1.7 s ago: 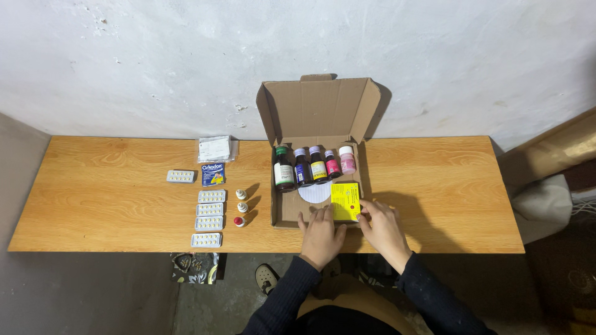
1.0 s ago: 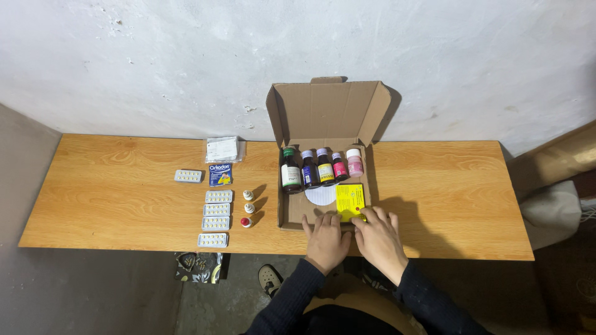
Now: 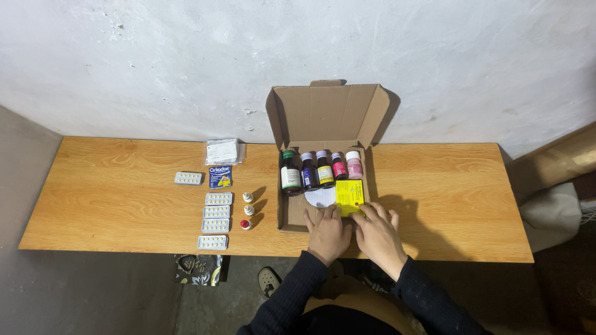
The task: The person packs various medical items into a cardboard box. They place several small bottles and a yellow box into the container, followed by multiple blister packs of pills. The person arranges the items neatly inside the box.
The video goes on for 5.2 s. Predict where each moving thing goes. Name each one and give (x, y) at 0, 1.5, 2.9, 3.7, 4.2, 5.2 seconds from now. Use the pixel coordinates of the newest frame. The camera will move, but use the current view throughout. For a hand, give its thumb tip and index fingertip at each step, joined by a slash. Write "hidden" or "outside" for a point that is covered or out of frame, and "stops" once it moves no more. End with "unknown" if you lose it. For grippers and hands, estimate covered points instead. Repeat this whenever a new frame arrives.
left hand: (348, 227)/(337, 210) (272, 227)/(264, 202) (184, 255)/(180, 243) (191, 255)/(187, 245) (194, 253)/(189, 247) (190, 257)/(187, 248)
right hand: (360, 229)/(356, 217) (307, 215)/(302, 204) (212, 252)/(215, 245) (212, 254)/(212, 240) (213, 253)/(214, 240) (209, 257)/(209, 245)

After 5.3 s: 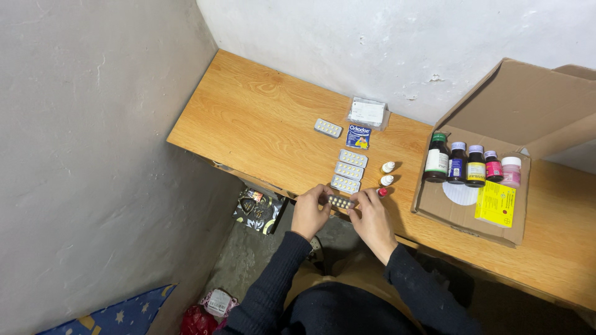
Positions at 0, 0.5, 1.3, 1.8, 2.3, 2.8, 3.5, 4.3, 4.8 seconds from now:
silver pill blister pack: (340, 201) (340, 203) (342, 202) (343, 205) (368, 203) (446, 202) (434, 208) stops
left hand: (329, 204)/(330, 195) (330, 204)/(329, 197) (329, 202)/(329, 194) (330, 203)/(330, 197) (352, 199)/(352, 194) (430, 201)/(435, 191) (422, 220)/(432, 196) (413, 215)/(428, 190) (411, 215)/(424, 192)
right hand: (350, 211)/(353, 201) (347, 211)/(347, 200) (349, 209)/(350, 203) (347, 211)/(349, 205) (373, 211)/(375, 198) (450, 210)/(452, 199) (433, 215)/(434, 204) (444, 206)/(438, 196) (443, 209)/(438, 200)

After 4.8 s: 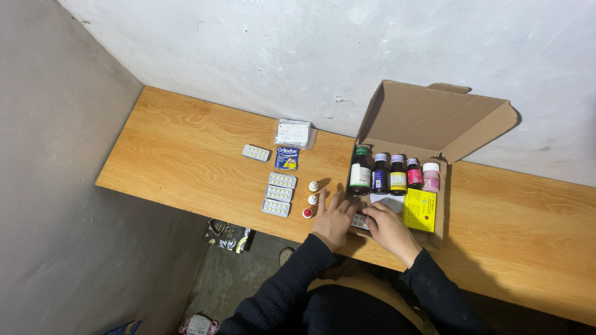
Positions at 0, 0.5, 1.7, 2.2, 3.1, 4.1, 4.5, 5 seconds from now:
left hand: (341, 229)/(352, 206) (339, 219)/(358, 195) (252, 220)/(247, 198) (255, 210)/(254, 201) (260, 206)/(256, 205) (256, 213)/(252, 203) (256, 211)/(250, 200) (257, 221)/(251, 198)
right hand: (369, 221)/(365, 212) (385, 208)/(375, 198) (276, 224)/(278, 206) (275, 220)/(284, 203) (275, 223)/(287, 203) stops

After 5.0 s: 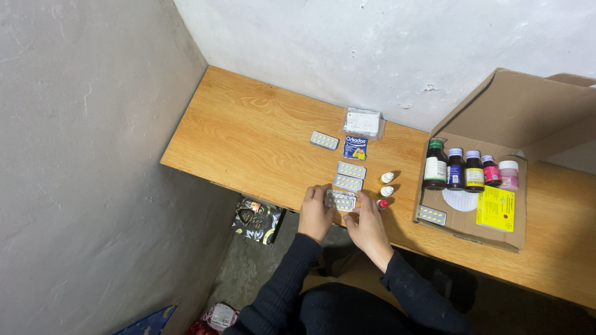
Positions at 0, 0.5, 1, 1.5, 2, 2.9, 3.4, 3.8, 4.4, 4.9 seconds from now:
silver pill blister pack: (351, 170) (351, 170) (349, 166) (347, 163) (346, 160) (381, 161) (478, 217) (468, 228) (463, 227) (461, 225)
left hand: (331, 209)/(327, 185) (329, 189)/(326, 163) (347, 175)/(340, 159) (335, 165)/(331, 153) (334, 165)/(331, 153) (367, 161)/(371, 150) (447, 214)/(453, 196) (445, 223)/(450, 207) (446, 226)/(449, 208) (446, 227)/(450, 210)
right hand: (346, 217)/(360, 192) (353, 188)/(369, 160) (349, 178)/(367, 152) (354, 173)/(367, 149) (355, 166)/(360, 146) (390, 169)/(392, 157) (488, 224)/(487, 214) (480, 233)/(476, 223) (473, 231)/(471, 224) (478, 228)/(470, 216)

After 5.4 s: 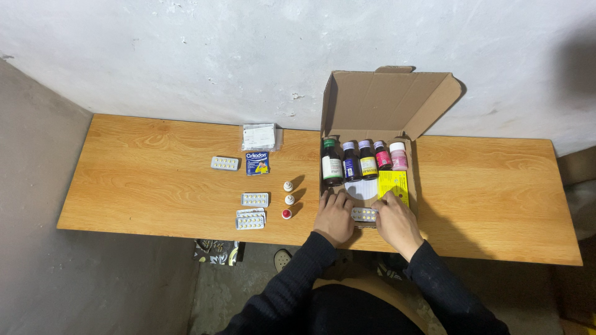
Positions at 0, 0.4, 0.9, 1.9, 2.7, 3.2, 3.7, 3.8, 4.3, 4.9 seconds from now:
silver pill blister pack: (255, 199) (255, 199) (255, 199) (246, 198) (245, 195) (238, 193) (230, 186) (233, 180) (309, 176) (383, 203)
left hand: (348, 217)/(349, 203) (348, 217)/(349, 202) (323, 210)/(325, 187) (226, 202)/(225, 191) (227, 199)/(229, 190) (222, 200)/(222, 193) (214, 190)/(212, 184) (216, 184)/(215, 177) (290, 178)/(290, 172) (371, 212)/(370, 192)
right hand: (379, 216)/(376, 207) (377, 215)/(373, 203) (330, 194)/(326, 180) (257, 198)/(260, 185) (249, 197)/(252, 186) (243, 196)/(243, 189) (232, 188)/(233, 183) (236, 184)/(236, 178) (312, 183)/(313, 169) (391, 209)/(391, 198)

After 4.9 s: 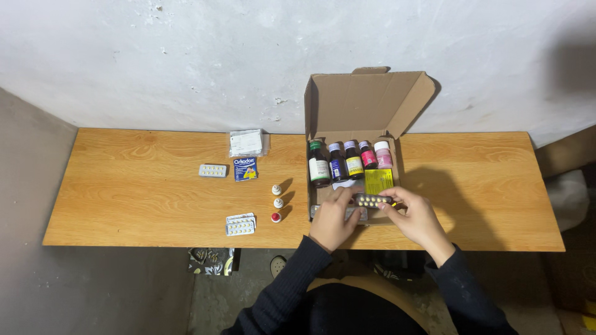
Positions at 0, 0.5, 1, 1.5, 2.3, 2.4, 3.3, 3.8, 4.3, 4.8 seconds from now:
silver pill blister pack: (373, 201) (395, 209) (391, 213) (393, 212) (386, 214) stops
left hand: (361, 210)/(360, 190) (380, 216)/(383, 200) (381, 223)/(382, 204) (369, 222)/(369, 200) (372, 226)/(370, 208) (373, 225)/(370, 208) (377, 223)/(370, 219) (381, 224)/(373, 219) (355, 211)/(356, 201) (339, 215)/(340, 205)
right hand: (381, 206)/(381, 196) (399, 212)/(397, 202) (402, 223)/(396, 208) (403, 223)/(398, 209) (396, 222)/(394, 213) (396, 222)/(393, 214) (416, 214)/(405, 216) (412, 217)/(402, 217) (413, 204)/(400, 203) (410, 222)/(388, 218)

